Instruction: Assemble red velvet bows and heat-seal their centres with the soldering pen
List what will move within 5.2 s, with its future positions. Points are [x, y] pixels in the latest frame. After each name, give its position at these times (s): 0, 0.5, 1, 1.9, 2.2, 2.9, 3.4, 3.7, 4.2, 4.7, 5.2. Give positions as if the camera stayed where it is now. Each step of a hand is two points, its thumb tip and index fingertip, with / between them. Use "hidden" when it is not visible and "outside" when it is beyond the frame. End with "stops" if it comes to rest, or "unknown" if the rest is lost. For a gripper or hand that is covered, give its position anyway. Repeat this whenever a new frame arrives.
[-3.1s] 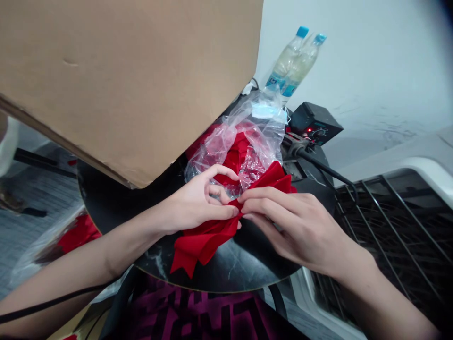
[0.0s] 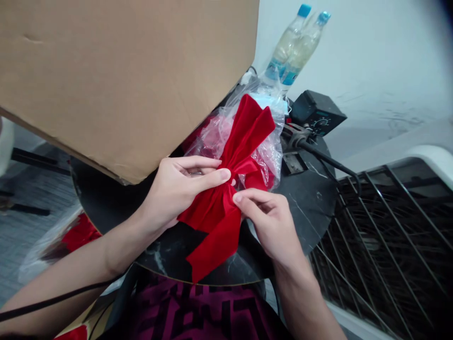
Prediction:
red velvet bow: [229, 179] [232, 179] [223, 164] [230, 179] [235, 181] [236, 180] [232, 177] [238, 187] [238, 197] [242, 198] [248, 200]
left hand: [232, 176]/[224, 163] [235, 174]/[226, 147] [225, 160]/[216, 137] [232, 177]/[225, 142] [235, 182]/[232, 148] [237, 180]/[232, 147] [234, 177]/[228, 144] [239, 190]/[233, 149] [239, 198]/[232, 163] [244, 200]/[236, 171] [241, 203]/[252, 199]
right hand: [235, 195]/[230, 203] [238, 190]/[233, 193] [252, 270]/[251, 267] [242, 202]/[235, 210] [239, 203]/[233, 203] [238, 217]/[239, 211] [238, 272]/[246, 275] [258, 187]/[249, 198] [322, 174]/[329, 191] [257, 214]/[247, 220] [250, 199]/[246, 211]

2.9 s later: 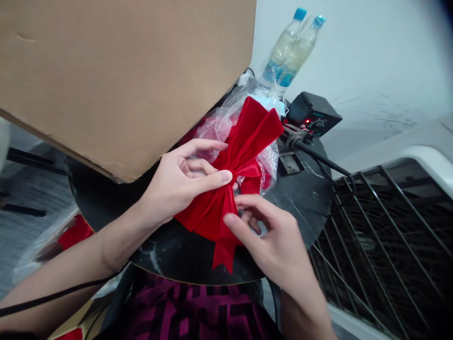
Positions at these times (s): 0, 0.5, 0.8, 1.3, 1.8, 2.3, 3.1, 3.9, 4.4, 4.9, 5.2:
red velvet bow: [231, 179] [227, 177] [233, 186] [233, 197] [237, 197] [243, 199] [242, 196] [237, 192] [234, 196] stops
black soldering pen: [313, 153] [313, 153] [313, 153] [313, 153] [313, 153] [313, 153] [313, 153] [366, 179] [328, 245] [312, 237] [310, 235]
left hand: [232, 179]/[228, 147] [229, 176]/[224, 144] [234, 189]/[228, 149] [234, 197]/[227, 163] [239, 199]/[231, 171] [236, 202]/[246, 198] [239, 194]/[239, 189] [236, 191]/[235, 184] [235, 194]/[235, 188] [233, 196]/[236, 190] [232, 196]/[236, 190]
right hand: [233, 216]/[234, 210] [233, 271]/[241, 274] [252, 186]/[245, 197] [315, 174]/[322, 190] [252, 213]/[242, 219] [245, 198]/[241, 210] [302, 166]/[306, 176] [340, 169]/[348, 168] [308, 226]/[312, 228] [286, 221]/[295, 221] [284, 218]/[293, 218]

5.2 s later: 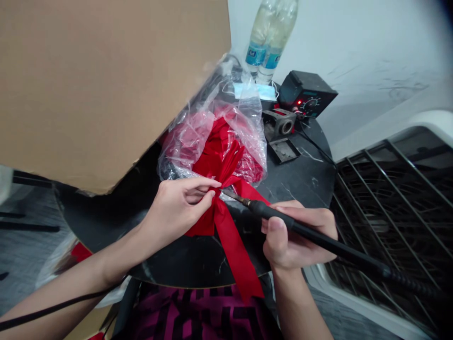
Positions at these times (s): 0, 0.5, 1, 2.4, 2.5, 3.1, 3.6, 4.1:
black soldering pen: [299, 228] [295, 225] [295, 225] [289, 230] [299, 233] [357, 148] [313, 128] [305, 133]
right hand: [269, 213]/[278, 212] [263, 211]/[273, 209] [264, 212]/[274, 209] [253, 215]/[266, 213] [270, 216]/[281, 215] [339, 143]/[359, 143] [292, 129]/[301, 124] [284, 133]/[293, 129]

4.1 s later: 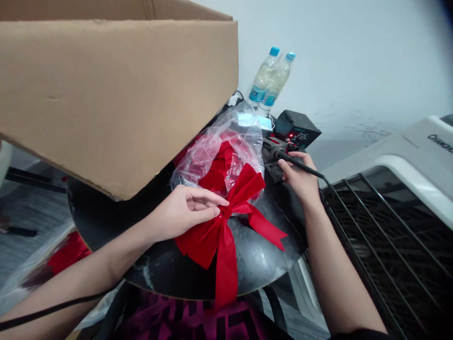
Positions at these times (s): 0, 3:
left hand: [222, 212]/[229, 206] outside
right hand: [279, 161]/[286, 157] [287, 200]/[284, 203]

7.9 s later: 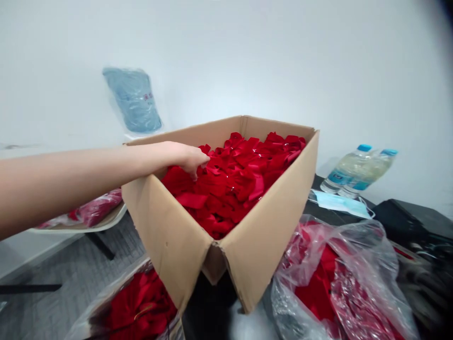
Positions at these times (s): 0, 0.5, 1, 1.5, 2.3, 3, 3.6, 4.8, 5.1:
red velvet bow: hidden [204, 144] outside outside outside outside outside outside outside
short red ribbon strip: hidden hidden hidden [366, 297] [361, 312] [373, 320] [374, 327] outside outside
left hand: [194, 184]/[199, 179] [208, 138]/[206, 138] unknown

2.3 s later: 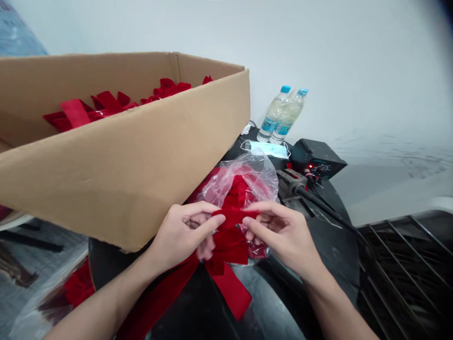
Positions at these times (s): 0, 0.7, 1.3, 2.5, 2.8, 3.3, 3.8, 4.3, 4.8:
red velvet bow: [205, 255] [205, 255] [205, 255] [203, 280] [206, 296] [235, 269] [234, 258] [236, 253] [237, 251]
short red ribbon strip: [234, 217] [234, 219] [236, 224] [234, 304] [245, 313] [286, 279] [239, 262] [240, 259] [241, 258]
left hand: [225, 217]/[226, 215] [226, 223]/[226, 211] [231, 227]/[232, 216] [212, 292]/[205, 282] [216, 317]/[206, 291] [240, 262]/[228, 264] [233, 247]/[232, 254] [240, 254]/[227, 258] [239, 252]/[233, 247]
right hand: [244, 221]/[243, 212] [244, 221]/[252, 217] [243, 225]/[240, 223] [244, 313]/[238, 310] [250, 319]/[246, 321] [295, 298]/[285, 294] [238, 269]/[235, 275] [239, 266]/[234, 269] [237, 268]/[238, 253]

